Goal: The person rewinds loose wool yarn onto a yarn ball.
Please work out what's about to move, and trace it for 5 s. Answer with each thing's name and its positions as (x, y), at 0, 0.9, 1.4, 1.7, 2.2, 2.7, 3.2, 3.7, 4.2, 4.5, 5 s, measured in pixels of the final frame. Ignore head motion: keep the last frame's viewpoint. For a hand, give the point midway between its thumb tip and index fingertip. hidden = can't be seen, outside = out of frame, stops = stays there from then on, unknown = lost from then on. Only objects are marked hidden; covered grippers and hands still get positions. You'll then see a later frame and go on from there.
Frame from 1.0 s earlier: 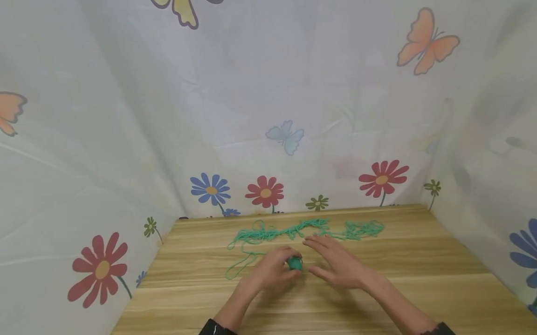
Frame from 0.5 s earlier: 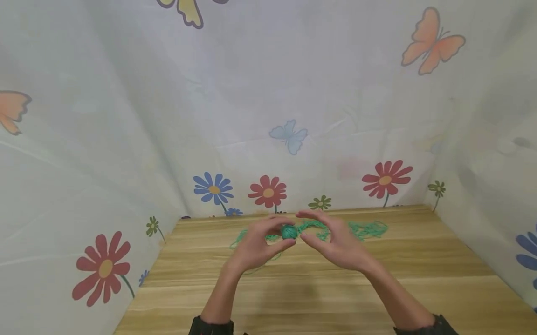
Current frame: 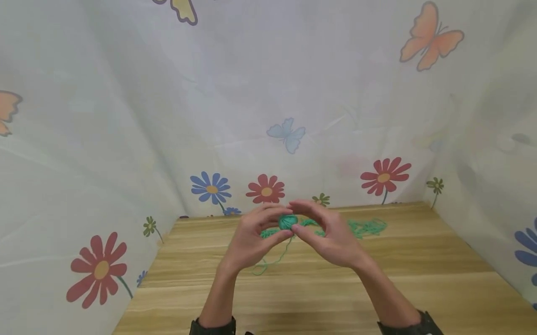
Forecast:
small green yarn ball: (288, 222) (284, 216) (288, 212) (282, 207) (293, 217) (303, 231) (306, 237) (297, 220) (293, 215) (299, 226) (307, 240)
loose green yarn: (309, 227) (296, 232) (294, 233) (291, 233) (301, 237) (302, 245) (318, 237) (297, 235) (303, 228) (306, 237) (307, 227)
left hand: (295, 223) (288, 216) (290, 212) (284, 208) (294, 216) (304, 231) (308, 235) (300, 220) (293, 215) (300, 224) (308, 238)
right hand: (295, 215) (301, 222) (298, 225) (300, 229) (297, 237) (306, 229) (317, 217) (308, 233) (305, 243) (307, 240) (312, 227)

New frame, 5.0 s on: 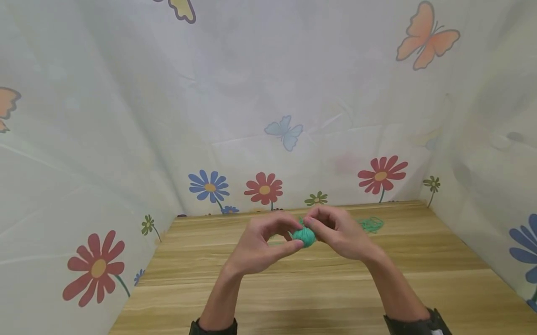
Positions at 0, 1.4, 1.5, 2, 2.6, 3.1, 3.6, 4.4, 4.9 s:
small green yarn ball: (304, 237) (295, 220) (296, 224) (304, 239) (300, 230) (291, 216) (290, 216) (305, 240) (298, 225)
loose green yarn: (304, 224) (288, 244) (288, 244) (284, 257) (287, 256) (283, 252) (281, 251) (290, 260) (287, 254)
left hand: (305, 235) (294, 219) (296, 222) (303, 237) (303, 230) (293, 215) (290, 216) (303, 237) (300, 225)
right hand: (308, 225) (304, 237) (306, 233) (309, 222) (314, 222) (305, 238) (301, 244) (310, 221) (316, 220)

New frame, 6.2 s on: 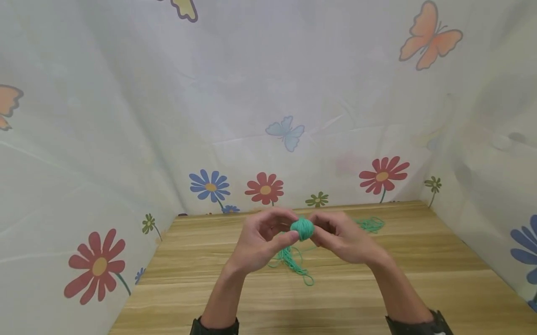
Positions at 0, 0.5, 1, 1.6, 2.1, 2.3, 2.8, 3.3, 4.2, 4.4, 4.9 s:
small green yarn ball: (302, 229) (307, 241) (303, 229) (296, 215) (304, 225) (305, 230) (310, 240) (302, 224) (299, 218) (305, 226) (312, 240)
left hand: (301, 226) (305, 237) (304, 229) (298, 214) (302, 224) (303, 228) (309, 239) (304, 223) (299, 218) (302, 224) (309, 237)
right hand: (309, 233) (315, 223) (318, 224) (307, 247) (312, 242) (312, 234) (323, 214) (317, 228) (309, 243) (313, 238) (318, 218)

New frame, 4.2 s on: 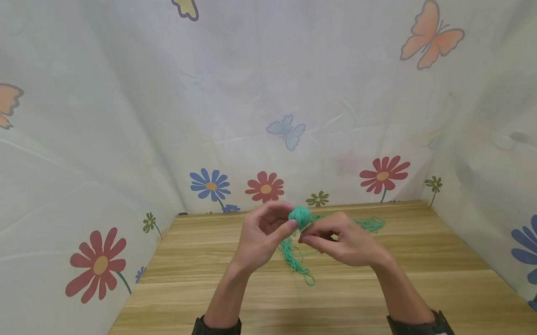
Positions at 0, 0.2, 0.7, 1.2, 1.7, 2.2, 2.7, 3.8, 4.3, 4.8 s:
small green yarn ball: (300, 217) (305, 225) (312, 239) (309, 234) (300, 220) (296, 215) (305, 228) (305, 228) (299, 218) (303, 224)
left hand: (299, 217) (303, 223) (309, 236) (309, 233) (302, 220) (297, 215) (303, 227) (308, 228) (300, 218) (300, 223)
right hand: (309, 242) (313, 237) (318, 218) (322, 217) (311, 228) (307, 245) (312, 236) (316, 225) (307, 238) (311, 240)

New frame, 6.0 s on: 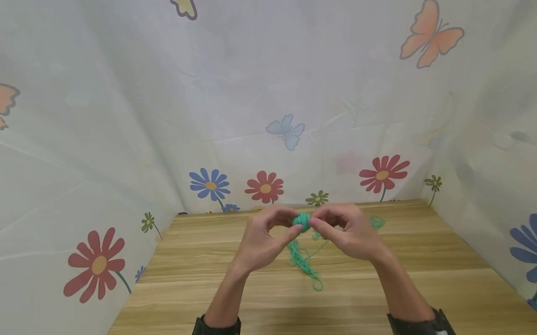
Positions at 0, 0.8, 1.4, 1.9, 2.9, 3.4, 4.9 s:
small green yarn ball: (302, 222) (302, 219) (312, 242) (312, 241) (296, 212) (303, 223) (299, 215)
loose green yarn: (300, 256) (304, 257) (318, 265) (320, 261) stops
left hand: (304, 222) (300, 218) (309, 239) (312, 238) (296, 212) (300, 221) (300, 215)
right hand: (315, 225) (311, 241) (313, 227) (319, 220) (310, 240) (312, 235) (310, 236)

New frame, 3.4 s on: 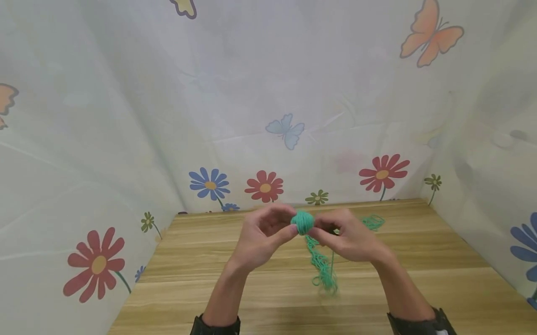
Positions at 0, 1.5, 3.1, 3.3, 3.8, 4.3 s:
small green yarn ball: (303, 222) (299, 215) (311, 232) (304, 224) (298, 214) (299, 216)
left hand: (300, 221) (300, 214) (309, 231) (306, 224) (298, 214) (297, 215)

